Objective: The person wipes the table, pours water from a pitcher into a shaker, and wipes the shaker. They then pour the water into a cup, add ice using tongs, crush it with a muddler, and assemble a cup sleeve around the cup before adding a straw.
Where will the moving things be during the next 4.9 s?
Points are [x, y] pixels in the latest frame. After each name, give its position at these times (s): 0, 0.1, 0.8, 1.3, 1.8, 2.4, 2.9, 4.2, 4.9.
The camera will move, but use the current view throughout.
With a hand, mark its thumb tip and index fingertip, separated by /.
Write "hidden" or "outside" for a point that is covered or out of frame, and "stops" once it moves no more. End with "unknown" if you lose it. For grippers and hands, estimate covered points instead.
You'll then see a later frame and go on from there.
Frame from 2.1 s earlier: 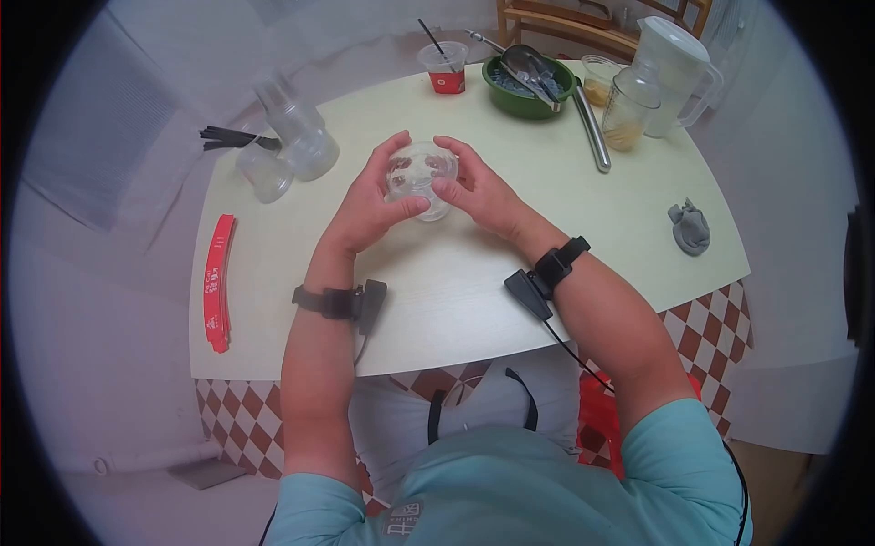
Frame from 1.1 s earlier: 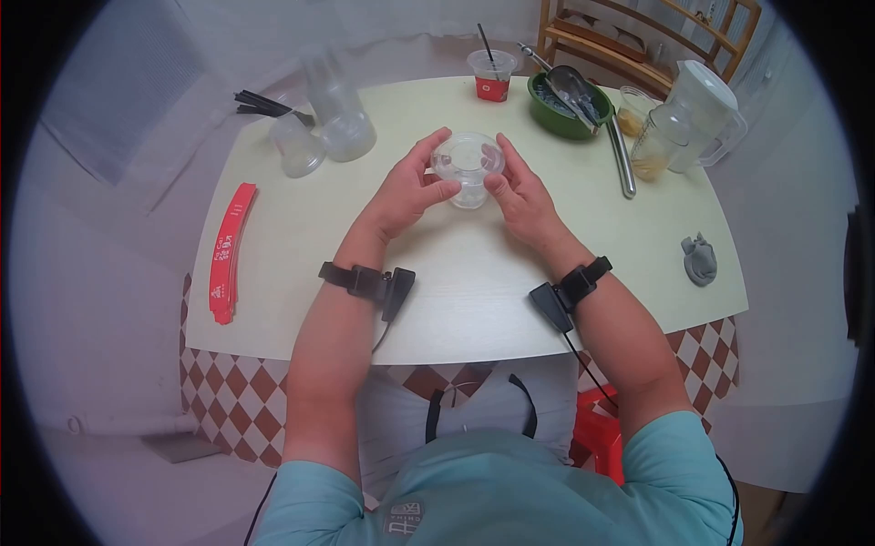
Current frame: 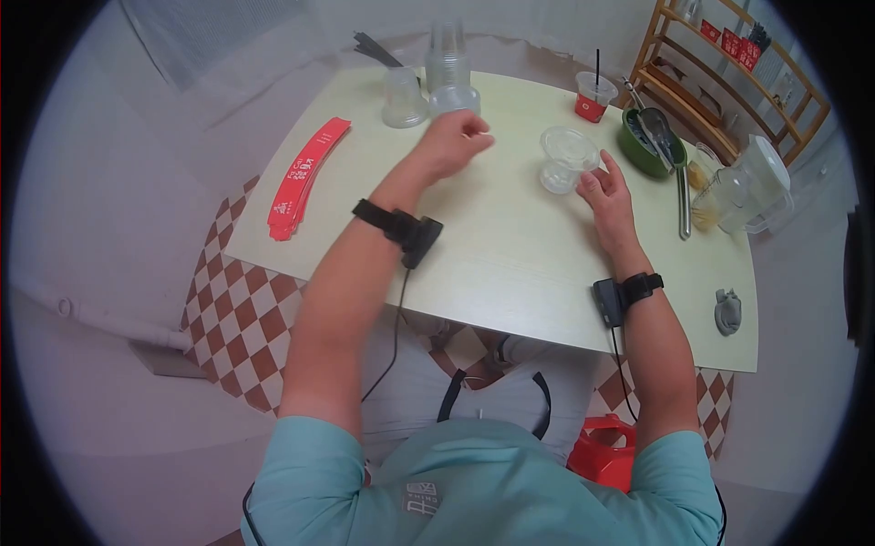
red paper cup sleeve: [301, 175] [301, 175] [305, 167] [365, 123] [503, 151] [514, 148] [504, 146] [341, 184] [341, 184]
left hand: [486, 143]/[478, 131] [414, 132]/[407, 132] [308, 183]/[293, 168] [389, 138]/[371, 121] [516, 137]/[516, 143] [511, 148]/[502, 146] [510, 151]/[500, 142] [305, 165]/[296, 140] [318, 174]/[295, 146]
right hand: [584, 173]/[598, 154] [582, 174]/[594, 155] [583, 174]/[592, 158] [602, 173]/[603, 169] [580, 189]/[572, 183] [569, 191]/[562, 194] [568, 192]/[562, 195] unknown

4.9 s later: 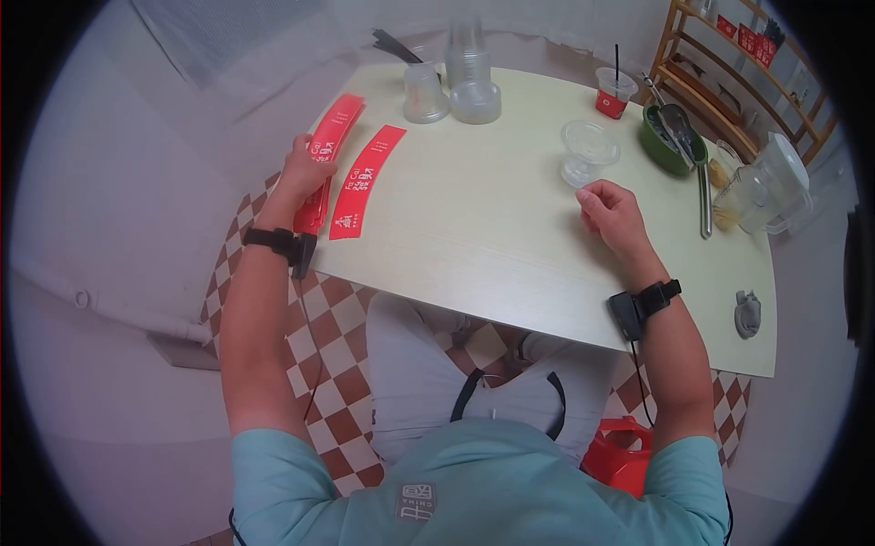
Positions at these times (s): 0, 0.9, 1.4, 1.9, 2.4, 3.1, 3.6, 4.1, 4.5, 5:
red paper cup sleeve: [362, 179] [329, 160] [327, 172] stops
red paper cup sleeve: [323, 152] [328, 158] [390, 138] [487, 165] [491, 164] [529, 199] [540, 139] [552, 206] [548, 208] [553, 221]
left hand: [338, 168]/[315, 141] [330, 171]/[322, 171] [373, 156]/[378, 151] [468, 180]/[482, 177] [472, 179]/[489, 177] [538, 187]/[532, 170] [493, 112]/[495, 97] [532, 142]/[556, 140] [539, 179]/[549, 174] [552, 195]/[558, 190]
right hand: [579, 192]/[579, 202] [577, 194]/[577, 203] [579, 192]/[578, 203] [584, 192]/[568, 211] [578, 202]/[571, 219] [613, 185]/[589, 194] [601, 187]/[588, 180] [622, 188]/[599, 185] [590, 197]/[577, 193] [568, 214]/[562, 204]

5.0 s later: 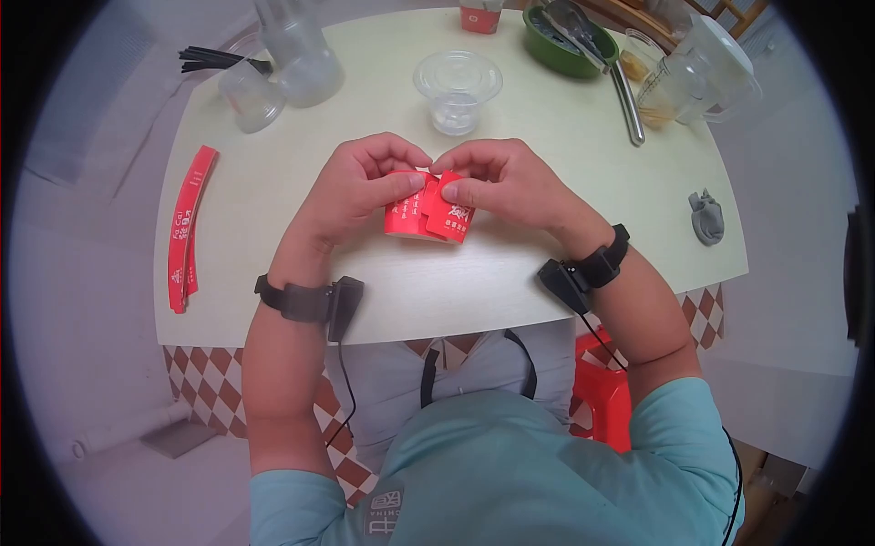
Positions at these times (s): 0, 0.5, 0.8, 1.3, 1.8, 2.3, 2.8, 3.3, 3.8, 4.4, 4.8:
clear plastic cup with lid: [457, 90] [457, 90] [457, 90] [457, 90] [457, 90] [457, 90] [457, 90] [454, 92] [454, 68] [389, 96] [396, 114]
red paper cup sleeve: [429, 205] [433, 208] [438, 206] [442, 207] [444, 204] [400, 155] [392, 134] [390, 137] [394, 137] [392, 142] [392, 150]
left hand: [416, 174]/[424, 162] [421, 175]/[428, 154] [428, 180]/[431, 150] [430, 186]/[432, 149] [436, 188]/[437, 147] [384, 163]/[390, 134] [381, 151]/[351, 84] [401, 155]/[363, 99] [398, 156]/[372, 108] [401, 162]/[377, 107] [406, 165]/[379, 111]
right hand: [446, 190]/[436, 176] [450, 197]/[431, 167] [453, 198]/[432, 167] [451, 197]/[431, 166] [444, 190]/[435, 161] [478, 132]/[470, 132] [512, 107]/[520, 77] [466, 124]/[487, 62] [447, 94]/[472, 43] [398, 128]/[412, 63] [403, 153]/[410, 90]

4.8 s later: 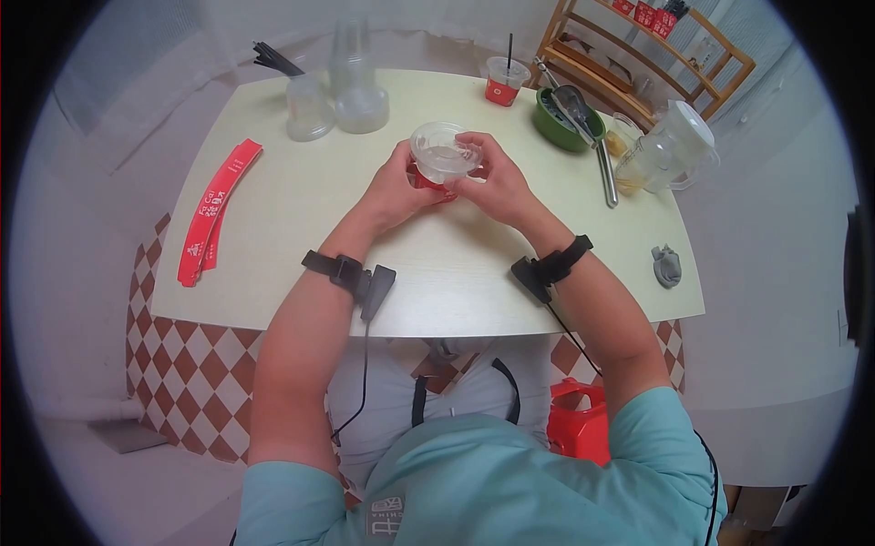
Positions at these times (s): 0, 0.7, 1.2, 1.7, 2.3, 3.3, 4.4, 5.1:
clear plastic cup with lid: [446, 154] [435, 156] [446, 160] [446, 159] [446, 159] [446, 159] [450, 154] [466, 77]
red paper cup sleeve: [435, 182] [434, 180] [445, 184] [445, 186] [445, 186] [445, 186] [449, 181] [465, 92]
black straw: hidden hidden hidden hidden [270, 73] [389, 99] [468, 44] [468, 44]
left hand: [448, 194]/[431, 149] [436, 189]/[425, 146] [426, 186]/[420, 134] [263, 59]/[249, 60] [262, 37]/[255, 42] [413, 32]/[427, 26] [466, 163]/[434, 117] [487, 71]/[453, 47]
right hand: [450, 183]/[459, 139] [521, 178]/[514, 173] [519, 182]/[512, 176] [526, 174]/[519, 175] stops

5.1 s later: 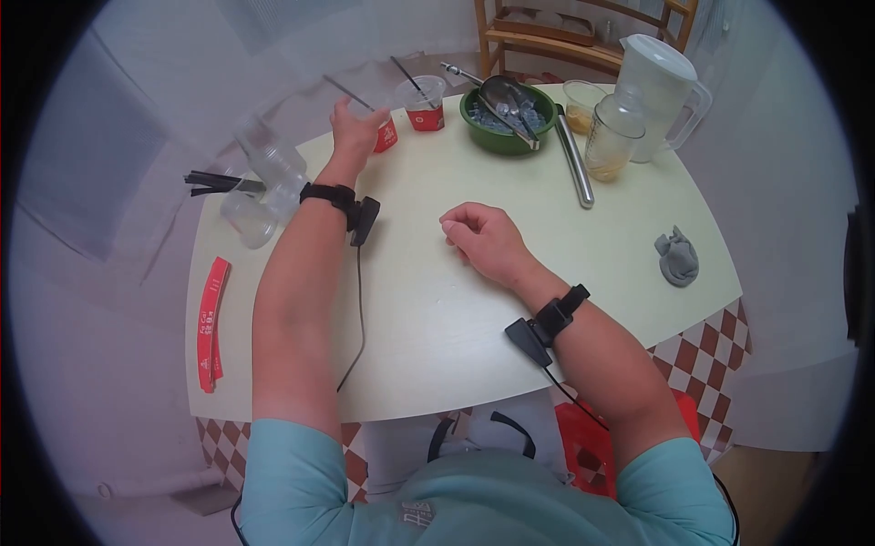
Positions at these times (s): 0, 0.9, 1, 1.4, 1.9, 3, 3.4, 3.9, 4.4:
clear plastic cup: [250, 218] [250, 218] [250, 218] [250, 218] [249, 219] [393, 210] [407, 226] [385, 223] [389, 227]
left hand: [387, 109]/[348, 98] [364, 144]/[347, 137] [356, 178]/[351, 173] [266, 225]/[263, 223] [239, 201]/[212, 195] [340, 229]/[350, 219] [413, 258]/[384, 222] [395, 250]/[367, 206] [395, 254]/[371, 206]
right hand: [447, 226]/[443, 229] [446, 227]/[444, 228] [445, 227]/[443, 230] [442, 214]/[454, 241] [443, 219]/[445, 233] [444, 221]/[438, 226] [443, 225]/[439, 206] [467, 199]/[470, 177] [509, 125]/[527, 126]

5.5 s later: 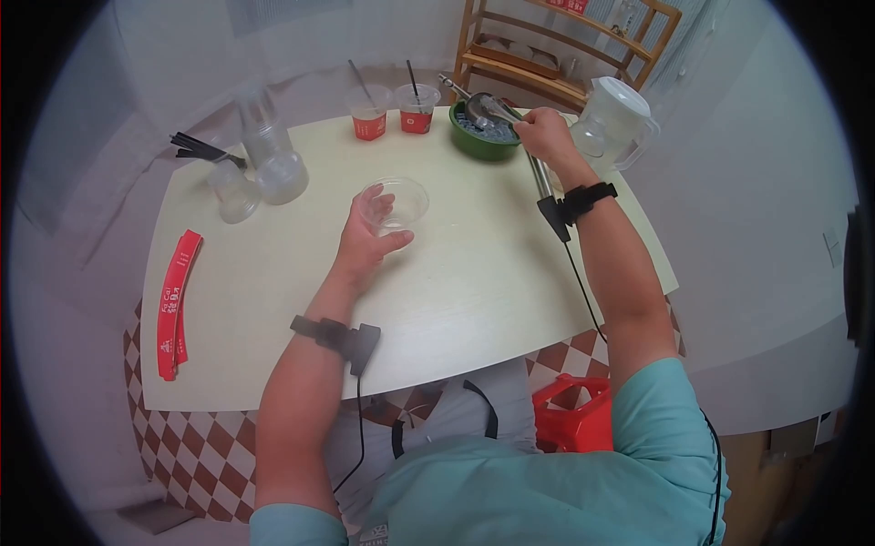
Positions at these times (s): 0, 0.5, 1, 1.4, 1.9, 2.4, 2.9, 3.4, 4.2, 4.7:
metal tongs: [503, 113] [454, 171] [495, 127] [499, 119] [451, 193] [504, 126] [499, 127] [499, 125] [503, 129] [473, 143]
right hand: [519, 129]/[522, 128] [481, 185]/[485, 180] [508, 128]/[514, 129] [519, 131]/[522, 131] [483, 209]/[485, 202] [522, 139]/[530, 136] [520, 139]/[525, 138] [516, 139]/[526, 139] [520, 140]/[527, 140] [498, 159]/[499, 158]

